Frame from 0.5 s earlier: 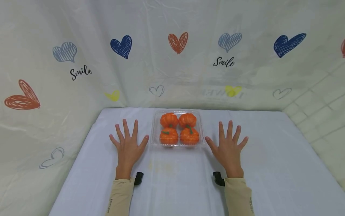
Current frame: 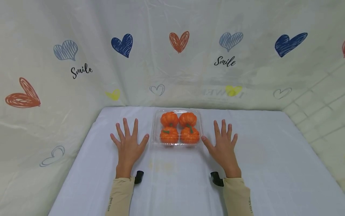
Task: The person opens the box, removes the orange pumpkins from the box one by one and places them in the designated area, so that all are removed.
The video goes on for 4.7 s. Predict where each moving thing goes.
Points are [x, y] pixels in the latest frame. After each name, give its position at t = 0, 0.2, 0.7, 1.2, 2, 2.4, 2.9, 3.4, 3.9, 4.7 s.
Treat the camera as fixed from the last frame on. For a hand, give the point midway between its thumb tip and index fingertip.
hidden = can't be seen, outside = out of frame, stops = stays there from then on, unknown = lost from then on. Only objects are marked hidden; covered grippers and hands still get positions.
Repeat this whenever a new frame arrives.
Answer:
left hand: [146, 128] [147, 128] [148, 127] [150, 127] [165, 136] [163, 136] [159, 135] stops
right hand: [214, 130] [210, 131] [198, 135] stops

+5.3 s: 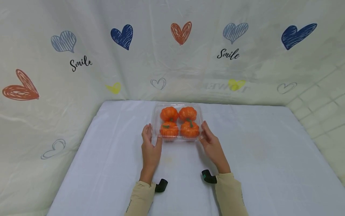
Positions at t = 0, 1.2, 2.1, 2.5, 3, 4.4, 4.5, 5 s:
clear plastic clamshell box: [178, 124] [179, 131] [178, 134] stops
small orange pumpkin: [188, 114] [188, 114] [188, 114] [188, 114] [188, 114] [184, 127] stops
left hand: [159, 130] [165, 136] [164, 139] [164, 139] unknown
right hand: [206, 129] [214, 116] [210, 94] [210, 102] [208, 107] [192, 125] stops

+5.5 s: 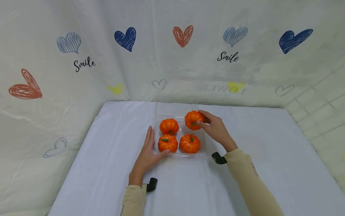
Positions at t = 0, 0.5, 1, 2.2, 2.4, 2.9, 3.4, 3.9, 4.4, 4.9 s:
small orange pumpkin: [194, 120] [202, 119] [210, 122] [212, 129] stops
right hand: [202, 117] [212, 116] [221, 119] [223, 126] [225, 126] [230, 124] [221, 125] [199, 132] [193, 138] [191, 141]

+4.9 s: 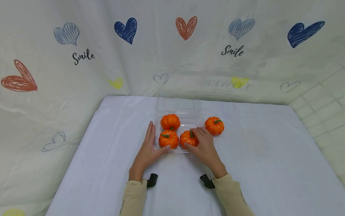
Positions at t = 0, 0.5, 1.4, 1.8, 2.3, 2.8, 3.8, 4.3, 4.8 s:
small orange pumpkin: [189, 140] [190, 138] [204, 134] [213, 134] [219, 135] [221, 141] [219, 145] stops
right hand: [193, 138] [192, 137] [207, 132] [217, 131] [223, 133] [224, 138] [222, 141] [225, 130] [211, 124]

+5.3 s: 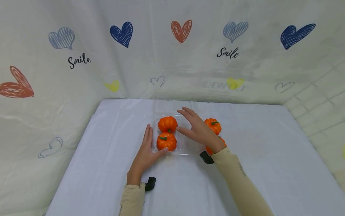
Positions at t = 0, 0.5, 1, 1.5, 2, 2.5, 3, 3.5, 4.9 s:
small orange pumpkin: [168, 125] [168, 125] [168, 125] [169, 122] [178, 121] [188, 121] [201, 117] [216, 112] [233, 128]
right hand: [181, 120] [171, 120] [171, 124] [173, 121] [184, 118] [196, 117] [210, 114] [227, 110] [246, 126]

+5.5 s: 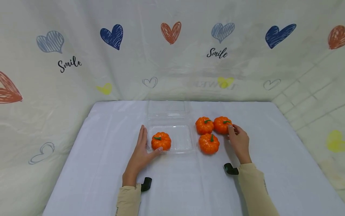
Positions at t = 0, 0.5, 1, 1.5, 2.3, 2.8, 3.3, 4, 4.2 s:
small orange pumpkin: [161, 142] [161, 142] [161, 142] [161, 142] [161, 142] [160, 141] [160, 140] [168, 130] [172, 129]
right hand: [236, 125] [241, 124] [233, 116] [199, 120] [167, 135] [166, 139] [167, 138] [175, 129] [179, 128]

